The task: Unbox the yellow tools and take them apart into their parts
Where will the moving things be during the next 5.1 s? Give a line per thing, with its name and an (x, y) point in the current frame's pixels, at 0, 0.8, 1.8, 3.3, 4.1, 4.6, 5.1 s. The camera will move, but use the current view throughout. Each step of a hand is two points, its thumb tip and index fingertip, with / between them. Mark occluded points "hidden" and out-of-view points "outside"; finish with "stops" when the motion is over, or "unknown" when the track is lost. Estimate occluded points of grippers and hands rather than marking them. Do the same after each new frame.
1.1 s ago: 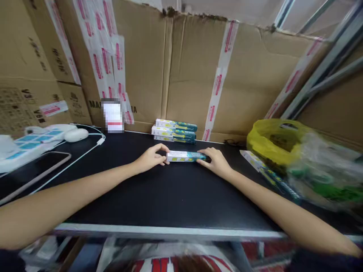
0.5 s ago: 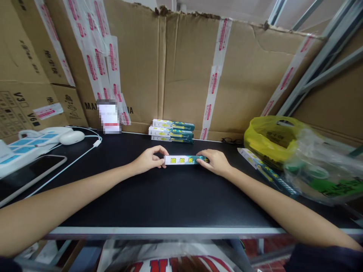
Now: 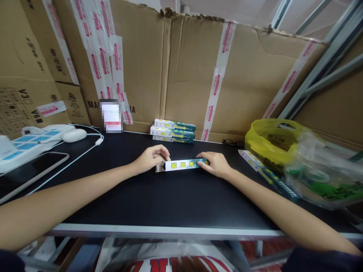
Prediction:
white and teal tool box: (185, 164) (186, 157) (186, 161) (193, 158) (227, 150) (225, 149) (236, 157)
long yellow tool: hidden hidden hidden (166, 157) (170, 159) (170, 161) (176, 161)
small yellow end cap: hidden hidden hidden hidden (189, 159) (191, 162) (196, 162)
U-shaped metal wire clip: hidden hidden hidden hidden (174, 162) (177, 165) (184, 168)
left hand: (161, 161)/(166, 156) (165, 157)/(166, 156) (165, 163)/(172, 165) (164, 159)/(171, 153) (165, 162)/(172, 157) (167, 164)/(173, 156) (170, 163)/(176, 157)
right hand: (199, 161)/(197, 158) (201, 155)/(200, 156) (200, 159)/(200, 159) (203, 162)/(207, 156) (229, 155)/(236, 154) (226, 154)/(229, 147) (191, 166)/(191, 163)

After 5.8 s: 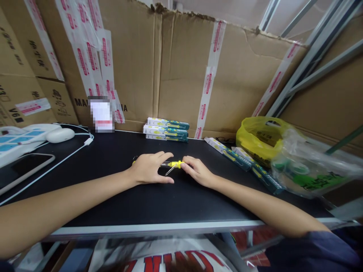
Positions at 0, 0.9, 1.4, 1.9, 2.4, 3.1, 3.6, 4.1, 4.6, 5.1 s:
left hand: (172, 180)/(172, 157) (169, 170)/(167, 167) stops
right hand: (181, 164)/(187, 171) (182, 170)/(183, 173) (181, 172)/(186, 172) (180, 173)/(182, 172) (181, 170)/(183, 168) (181, 171)/(183, 169) (181, 175)/(183, 170) (181, 174)/(183, 171) (180, 173)/(182, 171) (182, 170)/(182, 171)

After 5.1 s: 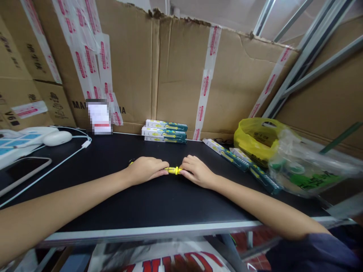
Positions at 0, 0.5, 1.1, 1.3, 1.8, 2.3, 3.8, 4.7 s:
small yellow end cap: (180, 172) (180, 171) (181, 171) (181, 171) (181, 170) (181, 169) (182, 169) (194, 158)
right hand: (180, 172)/(181, 173) (180, 173)/(181, 172) (180, 173)/(180, 171) (179, 174)/(180, 171) (181, 171)/(182, 172) (180, 172)/(182, 172) (181, 172)/(181, 169) (192, 159)/(197, 161)

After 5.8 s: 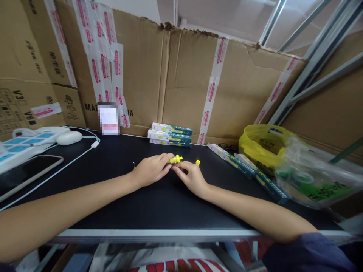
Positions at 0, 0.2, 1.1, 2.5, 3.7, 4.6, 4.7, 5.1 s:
long yellow tool: (171, 161) (171, 164) (171, 166) (172, 171) (171, 175) stops
U-shaped metal wire clip: hidden hidden (173, 173) (178, 179) (180, 181) (160, 156) (159, 155) (158, 154)
yellow flanged sleeve: (176, 159) (175, 162) (174, 165) (176, 170) (175, 175) stops
left hand: (169, 165)/(172, 157) (170, 167)/(172, 160) (168, 169)/(168, 164) (171, 174)/(167, 172) (169, 178)/(165, 174) stops
right hand: (173, 168)/(173, 172) (173, 172)/(174, 176) (175, 174)/(173, 176) (178, 170)/(174, 170) (179, 174)/(173, 174) (163, 153)/(161, 151) (162, 151)/(160, 150) (162, 149)/(160, 148)

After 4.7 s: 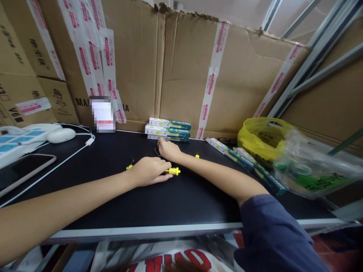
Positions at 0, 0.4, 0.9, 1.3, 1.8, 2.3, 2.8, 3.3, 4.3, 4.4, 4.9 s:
yellow flanged sleeve: (174, 172) (174, 171) (172, 167) (171, 165) (175, 170) (176, 171) (180, 170) (182, 167) (200, 152) stops
left hand: (170, 175)/(163, 172) (170, 174)/(163, 171) (170, 171)/(169, 166) (168, 169)/(166, 164) (171, 174)/(169, 170) stops
right hand: (160, 147)/(158, 145) (160, 144)/(159, 144) (196, 158)/(192, 155) (190, 154)/(189, 152) (175, 176)/(177, 170) (177, 175)/(179, 171) (181, 174)/(181, 170) (183, 171)/(182, 165) (197, 153)/(198, 149) (196, 153)/(195, 148) (177, 176)/(178, 172)

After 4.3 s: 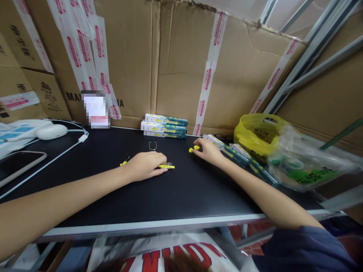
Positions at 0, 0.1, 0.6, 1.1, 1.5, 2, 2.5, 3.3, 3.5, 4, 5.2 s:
long yellow tool: (162, 166) (162, 166) (163, 166) (163, 165) (164, 166) (162, 165) (163, 165) (165, 162) (165, 157) stops
left hand: (166, 169)/(162, 166) (165, 169)/(163, 166) (166, 170)/(165, 166) (166, 169)/(164, 165) (166, 169)/(164, 165) (166, 168)/(162, 166) (166, 169)/(162, 166) (168, 168)/(166, 162) (164, 161)/(162, 158) (162, 158)/(161, 159) (165, 163)/(165, 160)
right hand: (194, 149)/(195, 145) (193, 149)/(192, 144) (174, 171)/(175, 168) (176, 170)/(177, 166) (174, 170)/(176, 168) (187, 155)/(188, 155) (191, 151)/(192, 152) (176, 165)/(177, 162) (183, 156)/(186, 153) (186, 153)/(187, 148) (191, 146)/(188, 143)

